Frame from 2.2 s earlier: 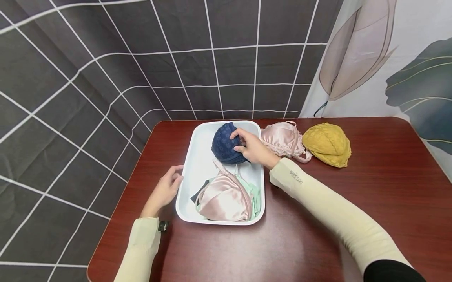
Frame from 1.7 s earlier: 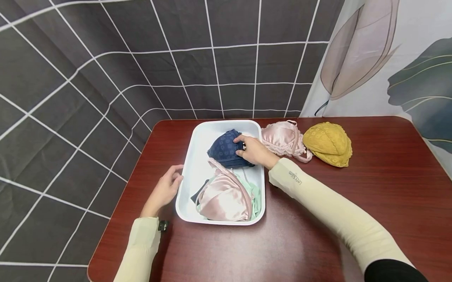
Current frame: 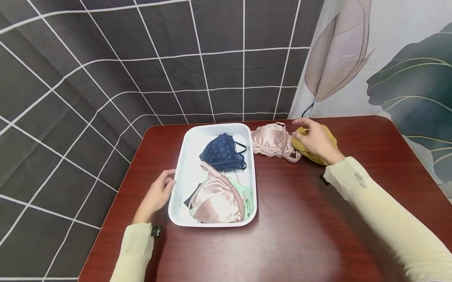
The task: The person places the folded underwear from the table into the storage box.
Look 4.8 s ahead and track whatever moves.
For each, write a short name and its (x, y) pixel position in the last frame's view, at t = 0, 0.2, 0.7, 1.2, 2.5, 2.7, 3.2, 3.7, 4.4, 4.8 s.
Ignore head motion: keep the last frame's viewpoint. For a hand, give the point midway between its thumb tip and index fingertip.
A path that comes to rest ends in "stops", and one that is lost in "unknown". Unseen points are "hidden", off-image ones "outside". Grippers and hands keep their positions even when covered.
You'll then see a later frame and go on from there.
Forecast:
mustard yellow lace bra: (314, 144) (314, 144) (314, 143) (314, 143) (315, 131) (317, 126) (312, 111) (294, 109) (260, 112) (241, 117)
right hand: (297, 128) (309, 128) (330, 134) (330, 136) (331, 131) (334, 126) (333, 116) (316, 116) (279, 120) (260, 125)

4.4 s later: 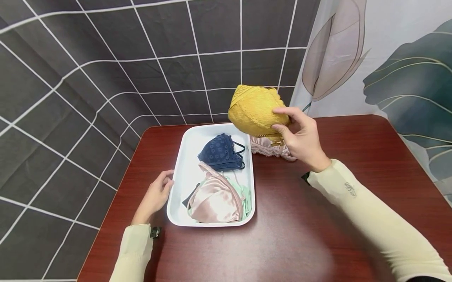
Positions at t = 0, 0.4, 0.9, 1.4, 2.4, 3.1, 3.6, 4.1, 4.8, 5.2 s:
mustard yellow lace bra: (258, 112) (239, 117) (218, 127) (216, 146) (221, 151) stops
pink satin bra with lace trim: (270, 146) (270, 146) (270, 146) (270, 146) (270, 146) (270, 146) (270, 139) stops
right hand: (277, 119) (258, 125) (235, 132) (225, 145) (236, 142) (266, 132) (283, 133) (281, 132) (280, 134) (277, 133)

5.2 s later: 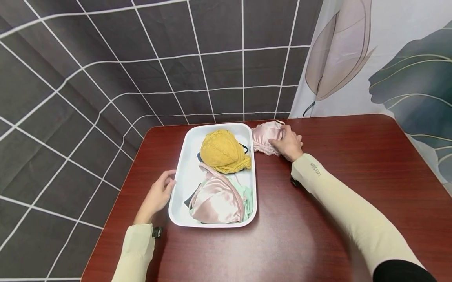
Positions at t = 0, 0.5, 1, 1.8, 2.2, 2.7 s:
pink satin bra with lace trim: (270, 137) (270, 139) (271, 130) (266, 115) (255, 109) (230, 106)
right hand: (279, 133) (281, 133) (284, 125) (281, 111) (273, 107) (249, 105)

